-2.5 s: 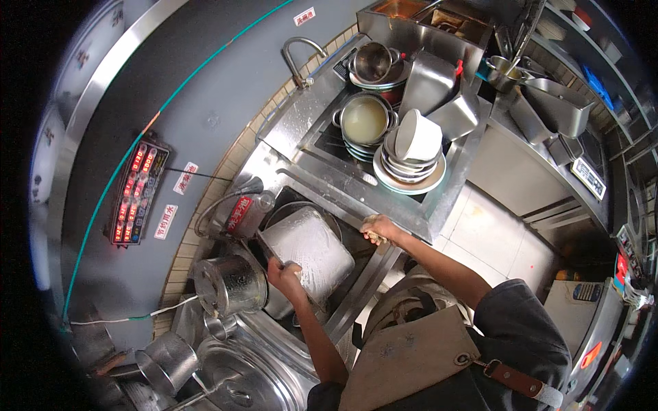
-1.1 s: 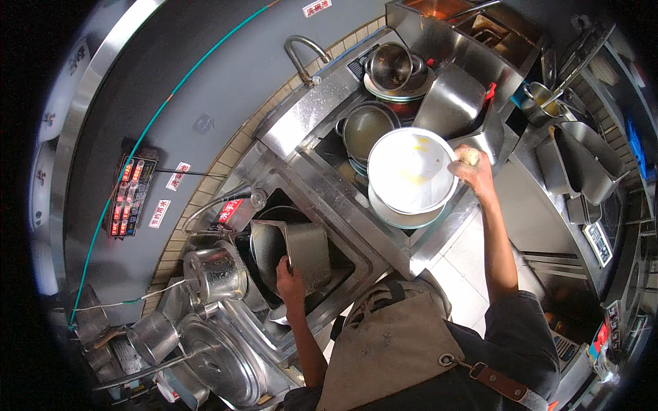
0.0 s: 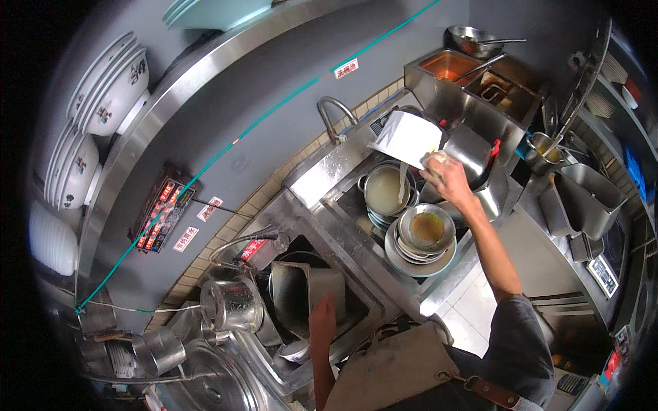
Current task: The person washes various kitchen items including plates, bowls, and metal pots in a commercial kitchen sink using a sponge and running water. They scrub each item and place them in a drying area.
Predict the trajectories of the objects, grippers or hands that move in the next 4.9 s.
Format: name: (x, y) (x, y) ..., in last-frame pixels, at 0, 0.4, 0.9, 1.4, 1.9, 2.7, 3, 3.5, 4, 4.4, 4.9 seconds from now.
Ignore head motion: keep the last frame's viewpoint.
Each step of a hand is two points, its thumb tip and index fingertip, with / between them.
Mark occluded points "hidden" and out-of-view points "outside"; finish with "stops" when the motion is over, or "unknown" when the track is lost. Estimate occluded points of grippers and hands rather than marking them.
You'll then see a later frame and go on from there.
white plastic tub: (407, 139) (408, 153) (374, 217) (364, 223) (371, 241) (351, 237) (352, 246) (356, 246) (347, 244) (355, 241) (348, 241)
beige dishcloth sponge: (436, 161) (457, 163) (436, 210) (399, 239) (365, 252) (340, 252) (341, 231) (342, 239) (330, 237) (335, 239) (341, 242)
left hand: (332, 303)/(330, 293) (332, 298)/(330, 291) (339, 233)/(331, 229) (335, 242)/(330, 250) (339, 266)/(328, 276) (334, 274)/(327, 281) (325, 278)/(321, 284) stops
right hand: (426, 174)/(431, 168) (438, 163)/(442, 163) (419, 215)/(418, 209) (381, 244)/(386, 229) (370, 265)/(357, 249) (344, 265)/(328, 254) (362, 249)/(347, 231) (346, 253)/(338, 242) (347, 260)/(329, 247) (349, 262)/(331, 246) (344, 244)/(329, 221)

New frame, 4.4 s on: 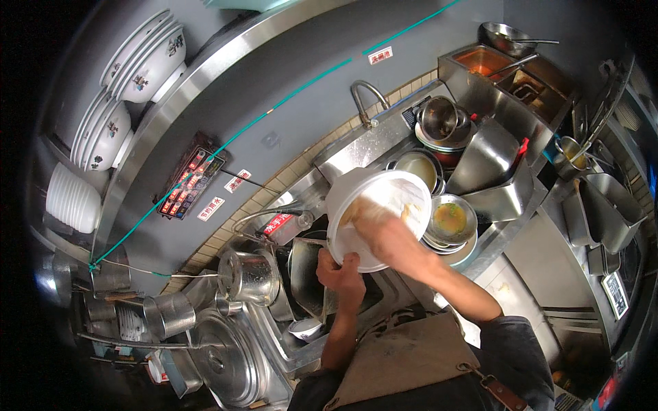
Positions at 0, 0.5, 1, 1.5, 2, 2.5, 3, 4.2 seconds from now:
white plastic tub: (377, 218) (371, 217) (377, 217) (385, 229) (388, 226) (361, 235) (343, 256) (311, 280)
beige dishcloth sponge: (359, 213) (364, 216) (365, 209) (382, 232) (363, 246) (344, 260) (330, 275) (317, 300)
left hand: (350, 251)/(342, 259) (349, 252)/(342, 258) (355, 257)/(345, 258) (369, 258)/(359, 260) (372, 258)/(363, 261) (341, 270)/(333, 275) (320, 280)/(313, 284) (293, 298)/(288, 303)
right hand: (369, 237)/(354, 219) (366, 218)/(354, 194) (364, 235)/(351, 216) (385, 225)/(380, 208) (373, 230)/(365, 225) (342, 258)/(334, 249) (337, 273)/(329, 269) (325, 312)/(305, 292)

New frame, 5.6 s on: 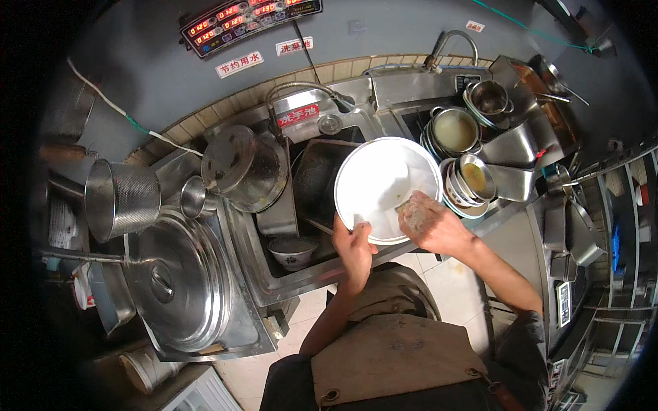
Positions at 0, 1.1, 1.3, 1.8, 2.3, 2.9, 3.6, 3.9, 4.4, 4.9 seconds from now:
white plastic tub: (389, 190) (381, 190) (370, 207) (371, 198) (398, 194) (397, 191) (406, 181) (390, 171) (325, 161) (347, 175)
beige dishcloth sponge: (411, 213) (393, 193) (400, 227) (404, 240) (466, 211) (429, 201) (426, 204) (417, 204) (460, 190) (487, 206)
left hand: (364, 223)/(358, 211) (347, 196)/(336, 195) (338, 211)/(329, 198) (360, 216)/(351, 194) (396, 207)/(389, 188) (385, 197)/(389, 191) (367, 177)/(369, 168) (359, 175)/(336, 169) (306, 188)/(287, 182) (292, 209)/(292, 208)
right hand: (416, 229)/(408, 215) (408, 214)/(396, 200) (413, 240)/(399, 228) (423, 258)/(415, 254) (449, 158)/(431, 149) (421, 152)/(401, 158) (417, 175)/(415, 169) (415, 184)/(403, 180) (457, 185)/(455, 177) (490, 197)/(490, 203)

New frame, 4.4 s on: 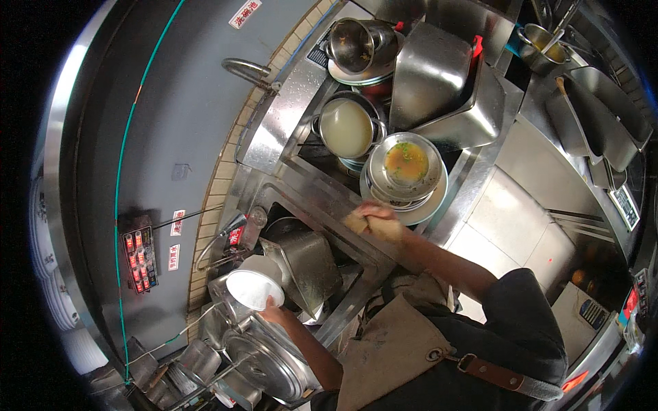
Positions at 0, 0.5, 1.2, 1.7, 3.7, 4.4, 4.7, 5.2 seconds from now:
white plastic tub: (256, 284) (286, 275) stops
round stainless steel bowl: (406, 164) (406, 165) (416, 143) (408, 134) (335, 205) (345, 227) (351, 234) (322, 235)
beige dishcloth sponge: (372, 223) (442, 183) (442, 175) (451, 170) (330, 180) (327, 209) (321, 252) (306, 269)
left hand: (269, 295)/(259, 296) (285, 295)/(286, 291) (293, 291)/(295, 289) (279, 288)/(276, 287) (320, 243)/(319, 237) (321, 256)/(315, 244) (322, 263)/(317, 247) (300, 269)/(291, 248)
right hand: (364, 222)/(358, 213) (439, 169)/(447, 172) (440, 161)/(443, 160) (448, 155)/(454, 154) (362, 195)/(346, 185) (344, 220)/(332, 208) (330, 263)/(318, 259) (309, 269)/(299, 267)

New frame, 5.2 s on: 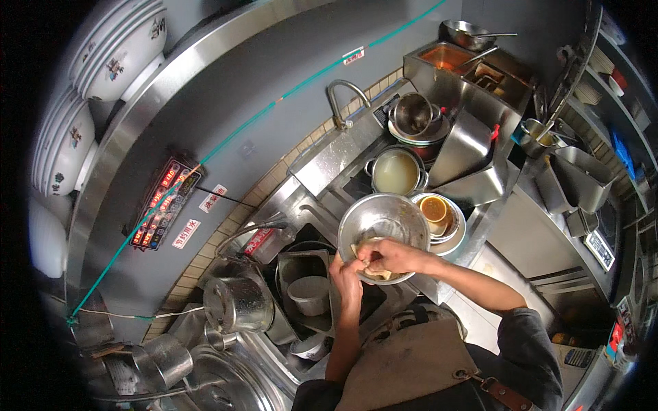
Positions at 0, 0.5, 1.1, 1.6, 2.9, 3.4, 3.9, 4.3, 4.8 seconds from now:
round stainless steel bowl: (383, 237) (372, 248) (351, 259) (317, 252) (324, 252) (302, 273) (311, 254) (311, 257) (295, 280)
beige dishcloth sponge: (371, 259) (359, 263) (311, 245) (332, 224) (311, 248) hidden hidden hidden hidden
left hand: (360, 262)/(354, 243) (345, 274)/(342, 251) (327, 281)/(326, 260) (304, 283)/(293, 263) (316, 285)/(316, 269) (304, 282)/(324, 274) (291, 288)/(300, 279) (312, 275)/(315, 276) (295, 284)/(300, 286)
right hand: (373, 259)/(365, 255) (360, 263)/(359, 253) (329, 265)/(318, 259) (331, 220)/(331, 209) (305, 260)/(303, 233) (301, 227)/(300, 231) (341, 218)/(342, 221) (307, 239)/(309, 211) (266, 272)/(259, 258)

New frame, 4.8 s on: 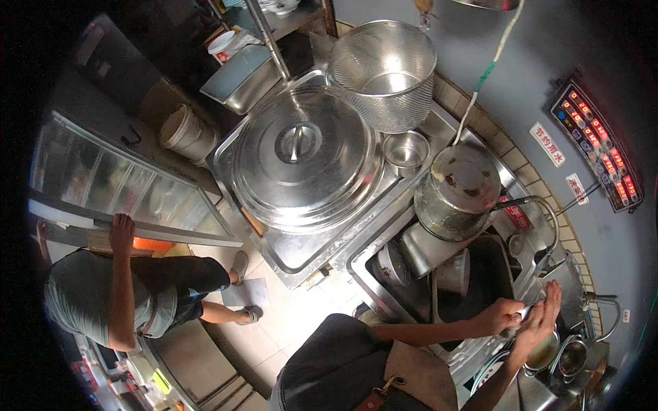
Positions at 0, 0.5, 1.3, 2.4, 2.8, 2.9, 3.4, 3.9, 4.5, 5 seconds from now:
round stainless steel bowl: (522, 316) (522, 304) (530, 301) (524, 302) (512, 305) (510, 306) (505, 298) (488, 289) (476, 281) hidden
beige dishcloth sponge: hidden hidden (510, 330) (498, 346) (494, 351) (492, 351) (501, 340) (493, 338) (476, 353) (471, 364)
left hand: (520, 319)/(513, 317) (512, 296)/(503, 297) (507, 316)/(509, 313) (500, 314)/(501, 315) (490, 298)/(494, 302) (488, 294)/(492, 298) (481, 292)/(486, 292) (469, 278)/(473, 274) (469, 287)/(471, 278) (457, 297)/(459, 292)
right hand: (545, 301)/(553, 285) (537, 299)/(539, 293) (506, 317)/(516, 309) (517, 343)/(517, 329) (505, 341)/(507, 335) (506, 342)/(506, 336) (512, 331)/(512, 328) (503, 331)/(505, 328) (483, 345)/(486, 344) (481, 359)/(482, 357)

